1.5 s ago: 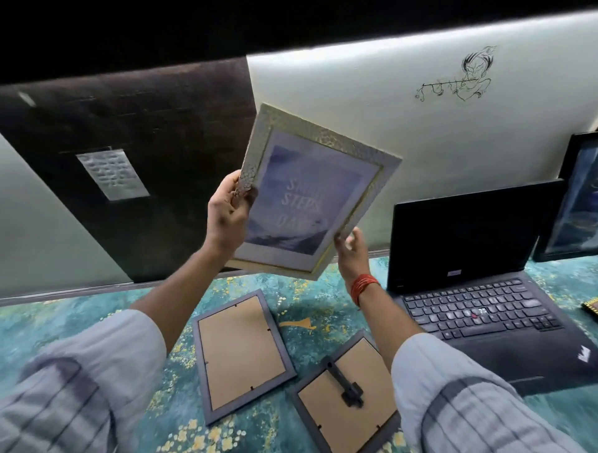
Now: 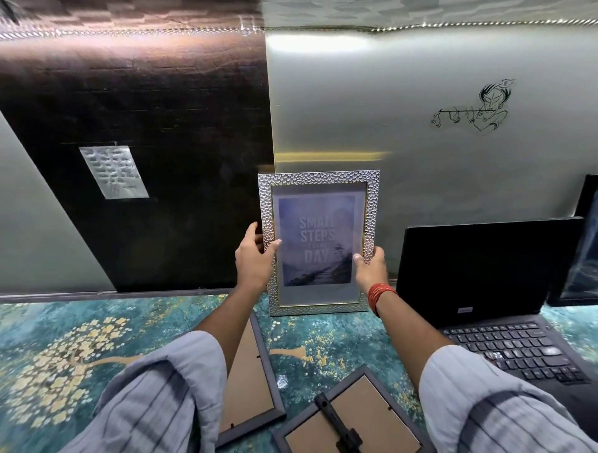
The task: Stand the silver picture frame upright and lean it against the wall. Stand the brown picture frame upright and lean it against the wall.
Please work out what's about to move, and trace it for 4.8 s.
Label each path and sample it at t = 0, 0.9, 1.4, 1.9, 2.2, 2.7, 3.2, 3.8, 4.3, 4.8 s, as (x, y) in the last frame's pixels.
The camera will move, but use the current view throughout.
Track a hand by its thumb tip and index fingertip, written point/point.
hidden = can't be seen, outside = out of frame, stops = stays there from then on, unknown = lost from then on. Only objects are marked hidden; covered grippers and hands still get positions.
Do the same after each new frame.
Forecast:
brown "Success is a Journey" frame: (247, 378) (202, 387) (181, 383) (135, 348) (141, 363) (185, 300) (201, 274) (218, 270) stops
horizontal brown "Great Things" frame: (353, 430) (353, 430) (353, 430) (353, 430) (353, 430) (353, 430) (353, 430) (353, 430) (353, 430) (346, 444)
left hand: (279, 240)/(256, 222) (204, 412)/(183, 406) (165, 405)/(167, 405) (106, 311)/(150, 328) (101, 310)/(142, 326) (158, 320)/(170, 299) (184, 295)/(185, 267) (196, 296)/(192, 265) (199, 317)/(194, 296) outside/(287, 414)
right hand: (357, 255)/(369, 250) (274, 381)/(280, 364) (252, 376)/(261, 359) (236, 311)/(233, 313) (226, 329)/(226, 318) (241, 297)/(244, 288) (244, 273)/(248, 259) (238, 278)/(259, 249) (219, 301)/(232, 288) (350, 450)/(358, 420)

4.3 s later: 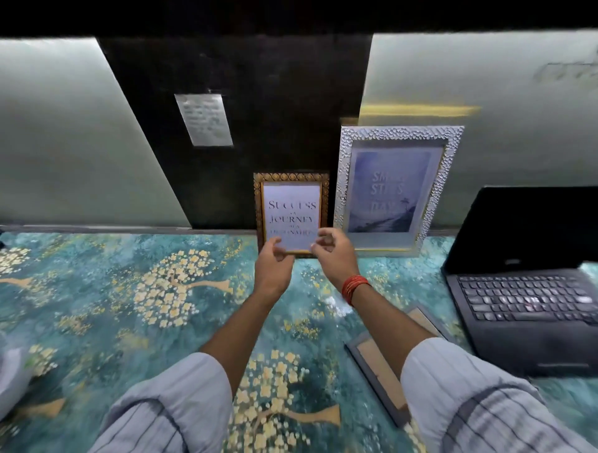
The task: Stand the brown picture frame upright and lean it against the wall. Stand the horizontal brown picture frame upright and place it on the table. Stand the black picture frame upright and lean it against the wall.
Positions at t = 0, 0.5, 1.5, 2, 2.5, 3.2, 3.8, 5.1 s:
horizontal brown "Great Things" frame: (392, 364) (415, 365) (402, 340) (393, 339) (359, 298) (351, 299) stops
left hand: (289, 256)/(281, 238) (405, 406)/(361, 332) (394, 382)/(381, 335) (354, 351)/(363, 333) (340, 303)/(341, 295) (352, 294)/(334, 281) (418, 238)/(398, 218) outside
right hand: (311, 244)/(317, 233) (415, 359)/(418, 339) (393, 317)/(397, 315) (387, 317)/(389, 314) (408, 264)/(407, 272) (402, 266)/(395, 270) (465, 247)/(472, 232) outside

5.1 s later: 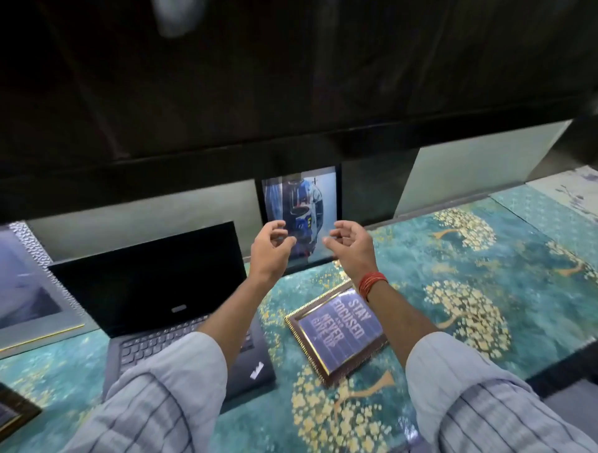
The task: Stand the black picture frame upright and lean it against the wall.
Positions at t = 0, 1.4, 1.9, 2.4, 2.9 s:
black frame with car picture: (302, 215) (303, 219) (301, 229) stops
left hand: (293, 239)/(287, 227) (311, 268)/(299, 262) (320, 260)/(321, 260) (315, 261)/(313, 263) (308, 261)/(308, 261)
right hand: (324, 238)/(335, 227) (319, 187)/(310, 175) (301, 198)/(289, 197) stops

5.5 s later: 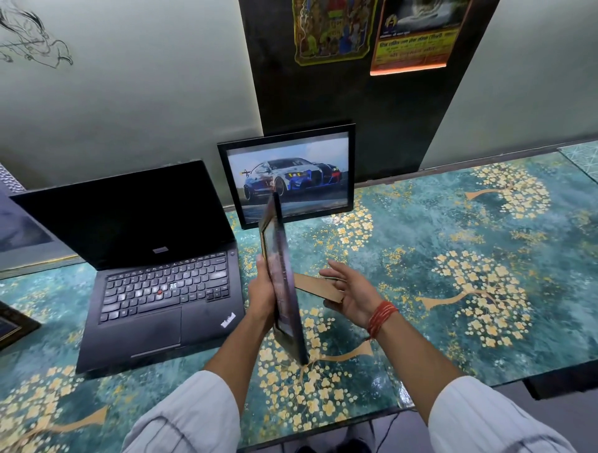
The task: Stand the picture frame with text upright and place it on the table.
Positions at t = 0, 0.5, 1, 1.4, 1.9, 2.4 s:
gold-edged "Stay Focused" frame: (283, 277) (305, 261) (321, 254) (327, 260) (336, 261) (338, 260)
left hand: (261, 258)/(283, 279) (259, 246)/(285, 262) (282, 232)/(314, 252) (299, 243)/(317, 255) (300, 241)/(317, 250) (298, 239)/(317, 246)
right hand: (325, 264)/(318, 277) (341, 241)/(324, 262) (348, 254)/(346, 248) (352, 263)/(351, 252) (359, 264)/(356, 259) (360, 262)/(357, 258)

